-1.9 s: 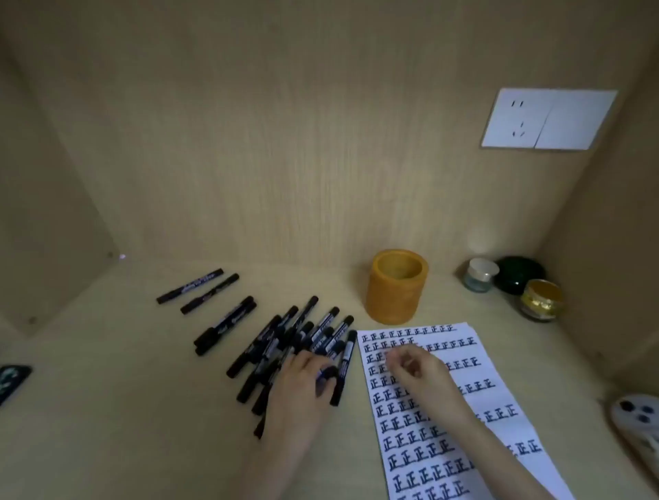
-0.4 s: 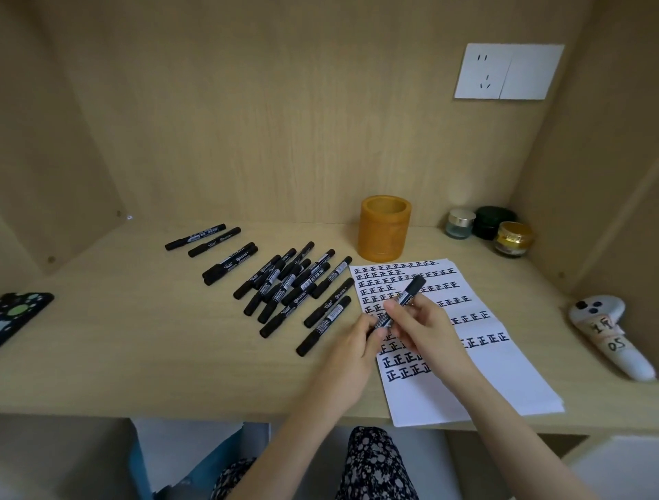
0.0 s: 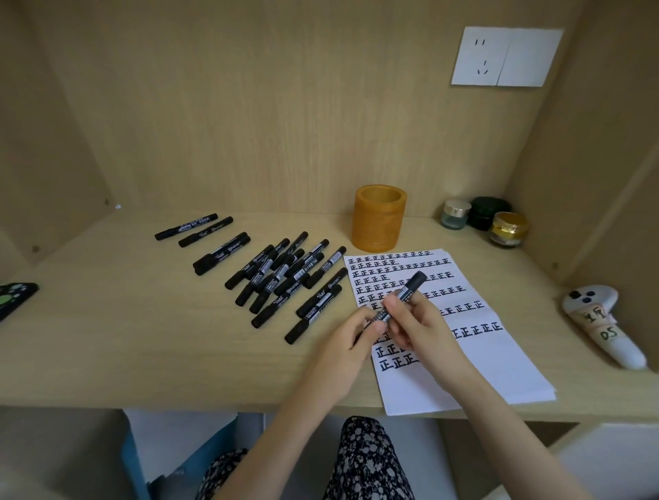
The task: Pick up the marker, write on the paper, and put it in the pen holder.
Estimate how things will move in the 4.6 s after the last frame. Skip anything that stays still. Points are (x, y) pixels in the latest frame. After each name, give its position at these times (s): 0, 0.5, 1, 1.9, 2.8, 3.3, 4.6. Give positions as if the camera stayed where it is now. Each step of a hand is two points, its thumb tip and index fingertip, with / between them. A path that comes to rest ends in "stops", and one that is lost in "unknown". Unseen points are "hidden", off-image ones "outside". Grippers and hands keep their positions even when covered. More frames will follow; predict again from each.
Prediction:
black marker pen: (394, 304) (472, 322) (444, 347) (434, 353) (439, 353) (433, 356) (453, 343)
left hand: (385, 321)/(389, 332) (369, 347)/(377, 319) (367, 347)/(375, 339) (385, 366)/(375, 347) (385, 366)/(375, 347) (385, 366)/(375, 347) (371, 345)/(372, 321)
right hand: (383, 296)/(385, 307) (462, 304)/(459, 312) (403, 330)/(418, 355) (404, 339)/(411, 361) (409, 345)/(417, 368) (402, 347)/(409, 370) (431, 312)/(424, 338)

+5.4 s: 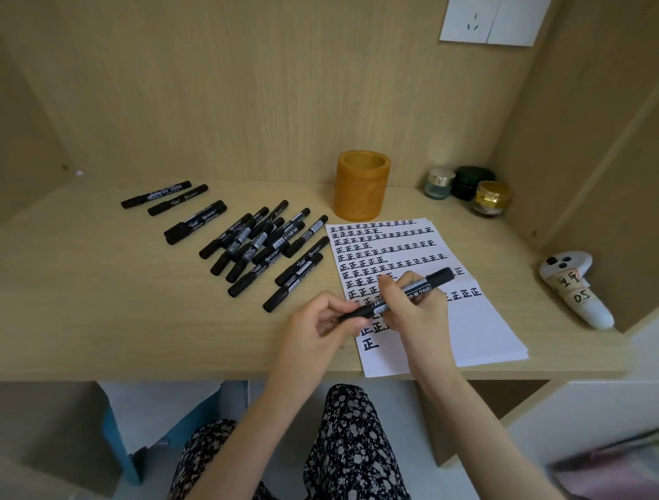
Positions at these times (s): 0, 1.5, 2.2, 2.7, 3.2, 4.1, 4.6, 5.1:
black marker pen: (397, 296) (370, 128) (375, 157) stops
black marker pen: (292, 282) (297, 277) (299, 253) (354, 279) (380, 292) (431, 313) stops
left hand: (368, 322)/(361, 316) (303, 286)/(288, 266) (290, 274)/(295, 267) (343, 294)/(357, 295) (359, 302)/(370, 305) (382, 346)/(372, 317) stops
right hand: (380, 279)/(399, 303) (370, 122)/(375, 117) (354, 181)/(350, 191) (338, 277)/(343, 295) (371, 279)/(375, 307) (397, 302)/(402, 323) stops

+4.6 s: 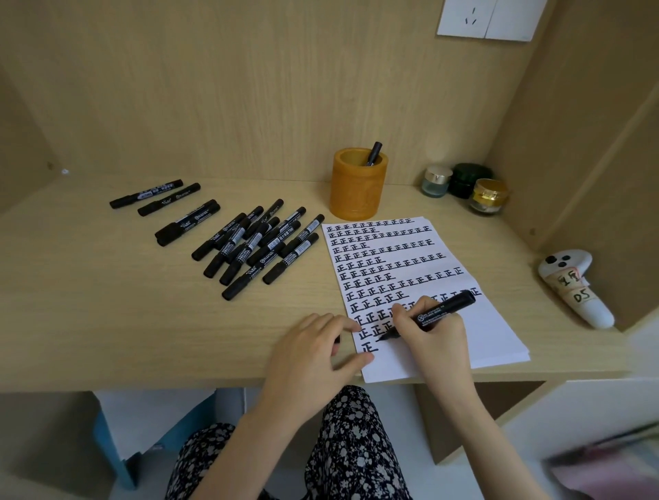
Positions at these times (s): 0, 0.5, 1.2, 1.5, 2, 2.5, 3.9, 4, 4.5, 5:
black marker pen: (428, 314) (429, 316) (433, 316) (428, 318) (429, 318) (436, 316) (392, 305) (385, 303) (359, 294) (389, 149)
left hand: (381, 350)/(371, 321) (380, 351)/(370, 321) (381, 351)/(370, 323) (380, 350)/(370, 322) (380, 351)/(370, 322) (381, 351)/(370, 322) (367, 336)/(363, 320) (364, 333)/(359, 316) (356, 289)/(354, 285) (291, 275)/(291, 257)
right hand: (394, 306)/(400, 327) (396, 308)/(405, 329) (400, 309)/(407, 329) (393, 309)/(399, 330) (392, 314)/(400, 333) (403, 315)/(412, 330) (371, 290)/(391, 309) (362, 286)/(385, 309) (351, 302)/(352, 286) (386, 145)/(394, 138)

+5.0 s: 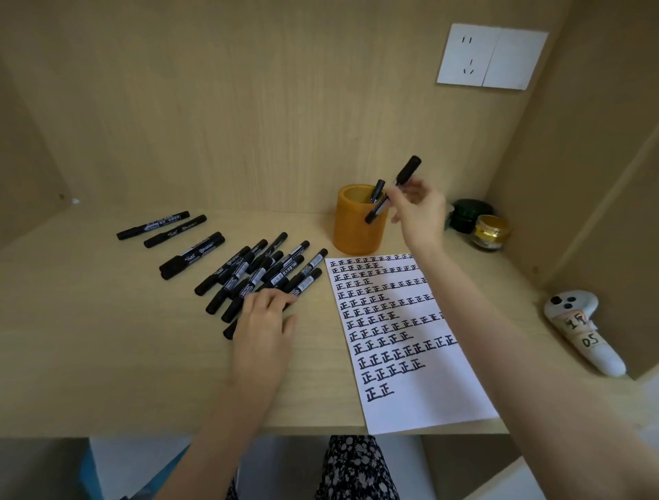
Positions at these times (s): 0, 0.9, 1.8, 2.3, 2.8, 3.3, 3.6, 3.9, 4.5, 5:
black marker pen: (392, 190) (375, 192) stops
black marker pen: (295, 292) (304, 279) (375, 331) (453, 354) (451, 354) (446, 359) stops
left hand: (293, 313)/(294, 294) (286, 302)/(288, 285) (362, 349)/(376, 357) (350, 368)/(359, 344) (360, 389)/(371, 366) stops
right hand: (389, 187)/(397, 180) (369, 210)/(375, 214) (361, 316)/(361, 338) (428, 334)/(434, 347) (403, 340)/(412, 362) (402, 346)/(410, 368) (410, 347)/(419, 371) (408, 346)/(416, 370) (409, 351)/(419, 374) (407, 352)/(415, 374)

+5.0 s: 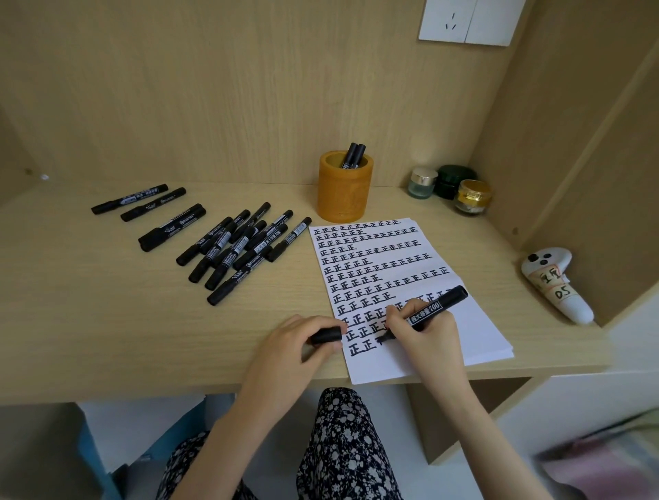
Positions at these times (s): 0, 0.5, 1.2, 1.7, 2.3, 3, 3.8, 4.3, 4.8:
black marker pen: (424, 313) (424, 314) (439, 306) (412, 298) (375, 308) (340, 288) (365, 137) (351, 146) (351, 151)
left hand: (342, 343)/(349, 322) (342, 344)/(349, 323) (342, 343)/(352, 319) (351, 336)/(337, 321) (355, 337)/(339, 333) (330, 289)/(328, 280) (292, 247)/(295, 229) (288, 249)/(291, 231) (280, 254)/(285, 239)
right hand: (389, 310)/(396, 329) (387, 312)/(395, 333) (399, 289)/(404, 318) (381, 278)/(413, 311) (354, 291)/(373, 313) (357, 272)/(359, 254) (361, 133)/(368, 129) (350, 150)/(366, 119) (357, 165)/(362, 154)

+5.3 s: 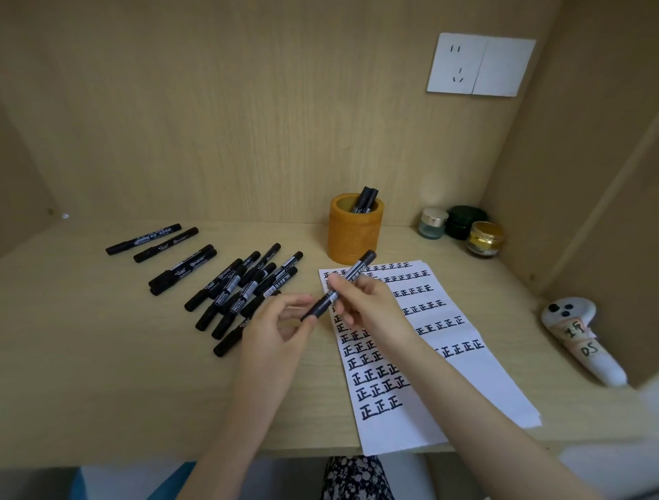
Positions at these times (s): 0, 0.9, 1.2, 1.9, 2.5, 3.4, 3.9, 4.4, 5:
black marker pen: (339, 286) (378, 332) (444, 333) (458, 371) (456, 370) (457, 372) (453, 374) (455, 374) (464, 371)
left hand: (317, 318)/(317, 295) (367, 353)/(371, 372) (355, 358)/(368, 348) (361, 388)/(361, 375) stops
right hand: (330, 275)/(335, 292) (360, 329)/(369, 347) (422, 319)/(434, 344) (420, 356)/(426, 381) (420, 356)/(426, 383) (422, 364)/(432, 390) (416, 363)/(425, 388) (416, 367)/(426, 391) (428, 363)/(436, 387)

